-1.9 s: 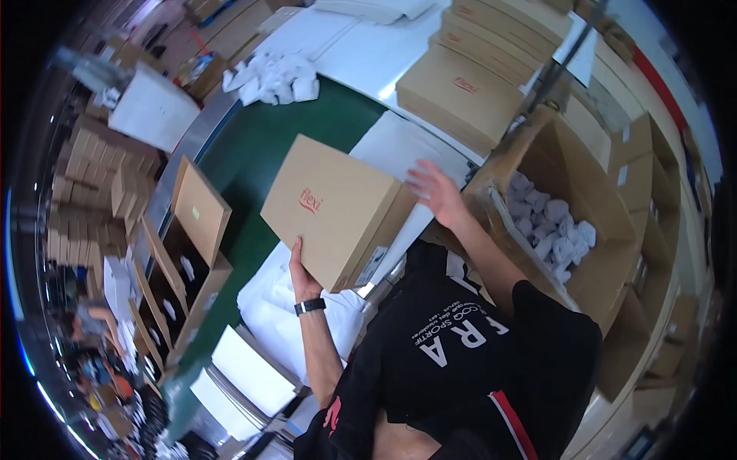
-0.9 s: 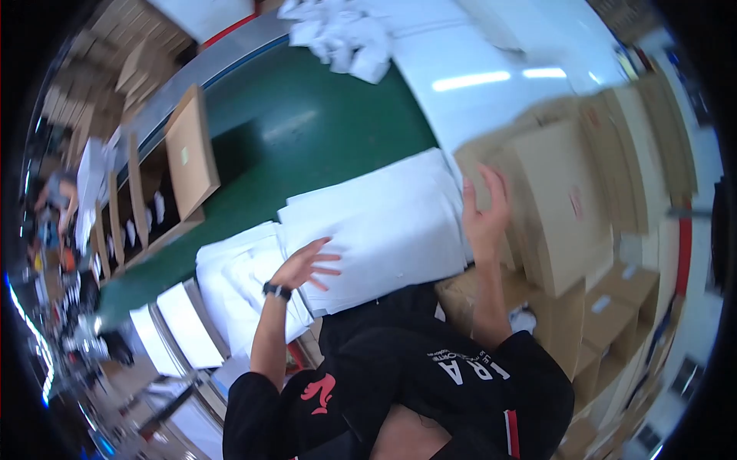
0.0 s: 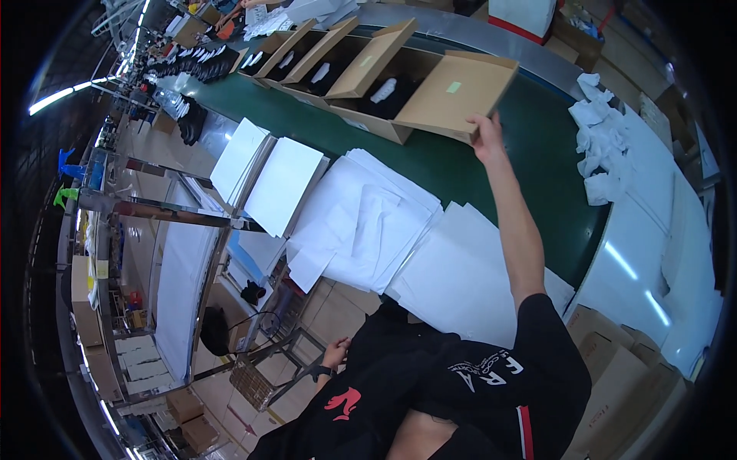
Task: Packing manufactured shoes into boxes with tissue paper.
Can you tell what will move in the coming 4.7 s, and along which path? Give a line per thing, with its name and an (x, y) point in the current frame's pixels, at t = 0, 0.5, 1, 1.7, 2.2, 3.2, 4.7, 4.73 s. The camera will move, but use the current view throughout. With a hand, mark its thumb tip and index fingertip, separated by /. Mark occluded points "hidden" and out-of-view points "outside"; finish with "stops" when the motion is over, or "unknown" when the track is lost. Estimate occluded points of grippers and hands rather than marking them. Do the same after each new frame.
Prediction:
brown shoebox with open hinged lid: (417, 101) (476, 186) (484, 256) (499, 250) (485, 249) (353, 276) (370, 289) (364, 291)
black ankle boot: (378, 98) (407, 174) (427, 224) (439, 234) (457, 376) (493, 339) hidden hidden
black ankle boot: (397, 99) (444, 185) (453, 248) (475, 242) (505, 365) (510, 317) hidden hidden
left hand: (349, 340)/(348, 338) (332, 267)/(329, 252) (394, 254)/(404, 232) (406, 275)/(407, 267) (412, 263)/(411, 250) (335, 201)/(328, 170) (202, 211)/(195, 209) (202, 212)/(196, 210)
right hand: (467, 120)/(482, 103) (556, 273)/(562, 251) (542, 328)/(566, 328) (442, 245)/(468, 245) (492, 410)/(518, 394) (517, 338)/(546, 335) (374, 286)/(374, 255) (369, 286)/(368, 256)

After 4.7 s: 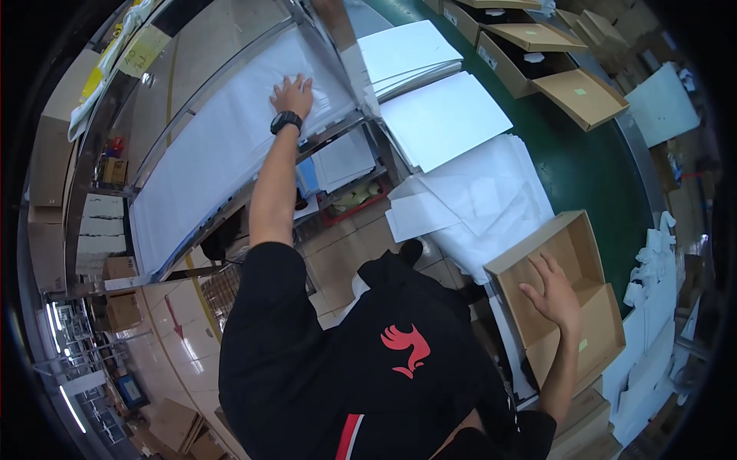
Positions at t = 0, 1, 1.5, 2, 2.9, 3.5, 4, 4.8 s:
brown shoebox with open hinged lid: (560, 301) (557, 302) (557, 302) (557, 302) (557, 302) (572, 321) (567, 310) (573, 301)
black ankle boot: hidden hidden hidden hidden hidden hidden (515, 400) (566, 275)
long translucent tissue sheet: (236, 149) (332, 195) (528, 260) (556, 320) (547, 286) stops
left hand: (308, 80)/(296, 72) (415, 242)/(422, 228) (484, 186)/(488, 157) (583, 239)/(591, 219) (512, 273)/(557, 262) (491, 290)/(494, 287) (492, 297)/(501, 290) (574, 252)/(583, 228)
right hand: (525, 288)/(533, 258) (426, 164)/(439, 131) (610, 321)/(624, 316) (594, 424)/(606, 425) (524, 313)/(554, 284) (520, 371)/(527, 380) (530, 407)/(516, 418) (555, 279)/(577, 297)

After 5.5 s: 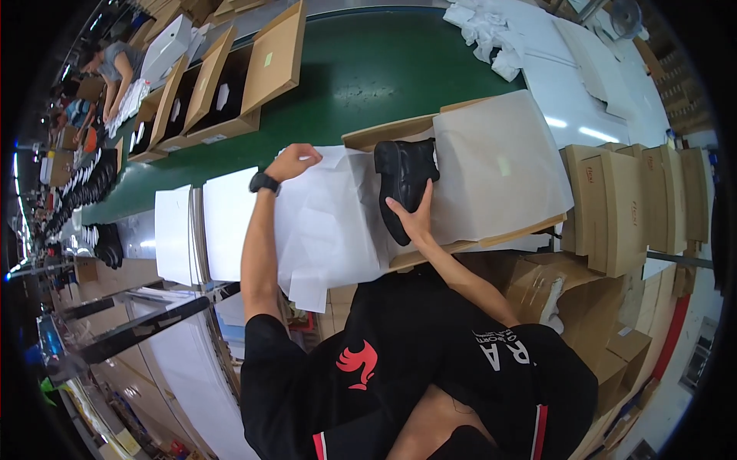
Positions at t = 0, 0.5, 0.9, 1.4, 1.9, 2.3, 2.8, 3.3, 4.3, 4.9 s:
brown shoebox with open hinged lid: (447, 186) (447, 186) (447, 186) (447, 186) (447, 186) (447, 186) (447, 186) (447, 186) (447, 186) (477, 192)
black ankle boot: (404, 184) (403, 178) (405, 181) (402, 177) (376, 177) (378, 175) (421, 168) stops
long translucent tissue sheet: (415, 195) (415, 195) (413, 195) (414, 196) (430, 197) stops
crumpled white paper wad: hidden hidden hidden hidden hidden hidden (512, 71) (500, 61) (427, 262) (415, 237)
left hand: (320, 163)/(320, 160) (325, 154)/(321, 158) (337, 144)/(333, 151) (372, 207)/(373, 189) (378, 235)/(365, 198) (371, 202)/(350, 181) (378, 203)/(366, 178) (394, 174)/(368, 145) (413, 258)/(423, 237) (385, 244)/(397, 254)
right hand: (389, 200)/(431, 180) (382, 205)/(432, 182) (385, 208)/(436, 182) (382, 210)/(432, 180) (369, 208)/(396, 177) (383, 224)/(390, 192) (497, 69)/(509, 75) (503, 66)/(506, 72) (430, 279)/(426, 224) (421, 248)/(415, 223)

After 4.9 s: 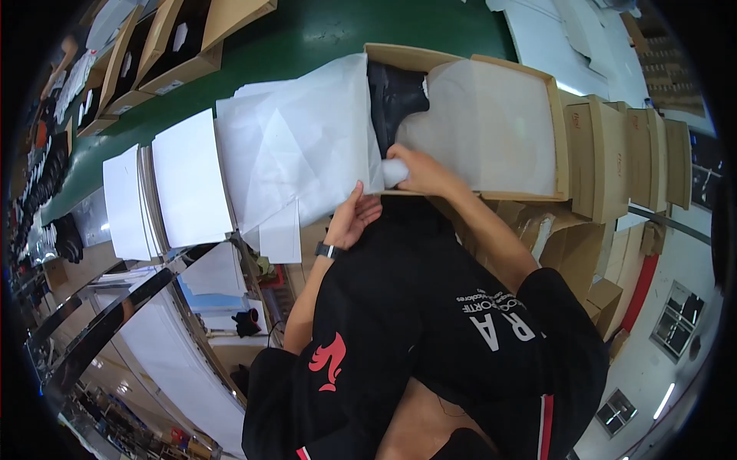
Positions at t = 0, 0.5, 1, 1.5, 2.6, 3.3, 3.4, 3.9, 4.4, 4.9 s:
long translucent tissue sheet: (412, 132) (412, 132) (416, 136) (436, 135) (446, 131) (461, 119) stops
white cardboard divider sheet: (191, 178) (191, 178) (191, 178) (191, 178) (191, 178) (191, 178) (186, 180) (189, 179) (167, 164) (396, 92)
left hand: (360, 182)/(372, 193) (359, 190)/(360, 186) (330, 188)/(332, 175) (388, 165)/(401, 151) (436, 143)/(440, 112) (183, 183)/(156, 187) (187, 193)/(160, 200) (179, 197)/(155, 206) (135, 192)/(139, 198) (358, 87)/(349, 101)
right hand: (400, 185)/(391, 158) (406, 185)/(393, 162) (388, 186)/(383, 169) (414, 218)/(407, 198) (492, 151)/(510, 136) (577, 190)/(584, 191) (585, 208)/(584, 209) (575, 182)/(566, 173) (512, 173)/(523, 170) (536, 173)/(541, 180)

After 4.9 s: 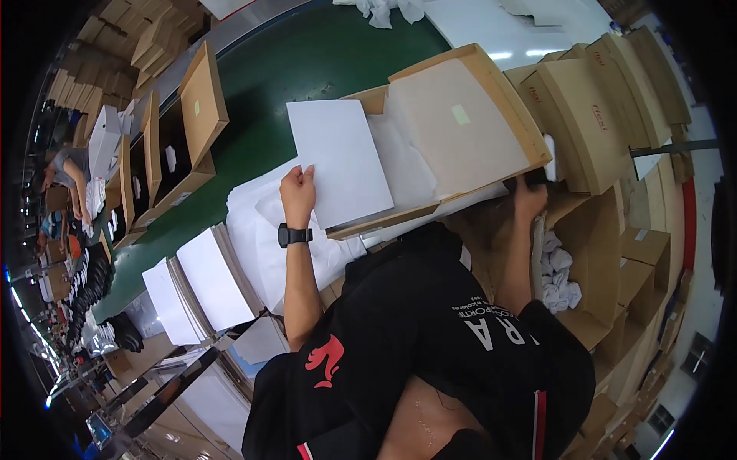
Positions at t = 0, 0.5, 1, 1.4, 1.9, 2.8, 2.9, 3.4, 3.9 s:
black ankle boot: (532, 175) (661, 193) (402, 122) (366, 184) (380, 182) (411, 188) (411, 187) (413, 160) (397, 158)
white cardboard divider sheet: (340, 161) (374, 159) (366, 147) stops
crumpled white paper wad: hidden hidden hidden hidden hidden (410, 5) (410, 5) (410, 5) outside
left hand: (312, 166)/(311, 181) (348, 155)/(344, 167) (362, 174)/(345, 166) (372, 201)/(359, 182) (358, 209)/(354, 192) (408, 178)/(389, 163) (407, 182)/(389, 167) (401, 190)/(386, 170) (369, 253)/(355, 239)
right hand: (519, 170)/(530, 174) (638, 234)/(645, 214) (432, 156)/(431, 115) (399, 202)/(389, 191) (419, 210)/(396, 188) (457, 158)/(462, 140) (459, 160)/(464, 143) (410, 26)/(420, 14) outside

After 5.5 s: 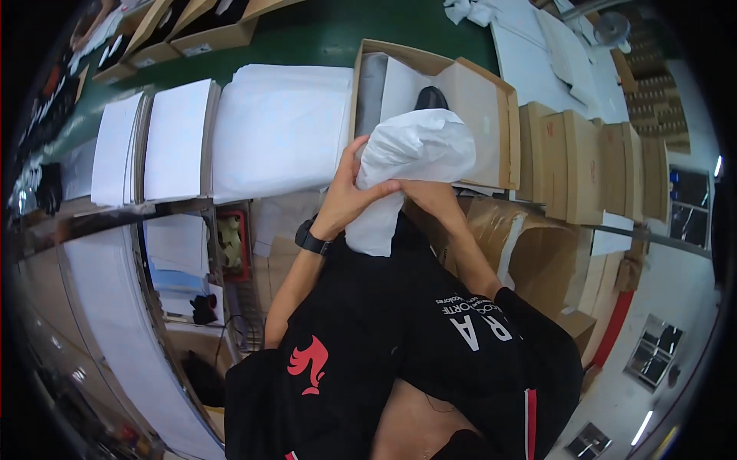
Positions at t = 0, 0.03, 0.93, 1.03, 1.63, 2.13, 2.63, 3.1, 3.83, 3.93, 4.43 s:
long translucent tissue sheet: (466, 109) (466, 109) (466, 109) (466, 109) (466, 109) (466, 109) (466, 109) (472, 125) (442, 103) (436, 103) (414, 105)
crumpled white paper wad: (409, 167) (414, 166) (453, 144) (448, 145) (431, 110) (441, 97) (419, 81) (435, 79) hidden hidden hidden
left hand: (398, 185)/(380, 143) (401, 184)/(387, 145) (442, 140)/(432, 120) (440, 135)/(432, 112) (414, 120)/(415, 98) (392, 118)/(397, 93) (352, 138)/(341, 106) (357, 144)/(345, 110) (368, 154)/(354, 123) (369, 131)/(354, 127) (375, 125)/(376, 76)
right hand: (394, 175)/(409, 140) (398, 177)/(411, 140) (474, 136)/(460, 107) (459, 137)/(453, 109) (442, 121)/(449, 99) (437, 117)/(435, 89) (426, 94)/(424, 78) (471, 103)/(482, 95) (446, 118)/(456, 106) (397, 124)/(406, 105) (481, 204)/(473, 198)

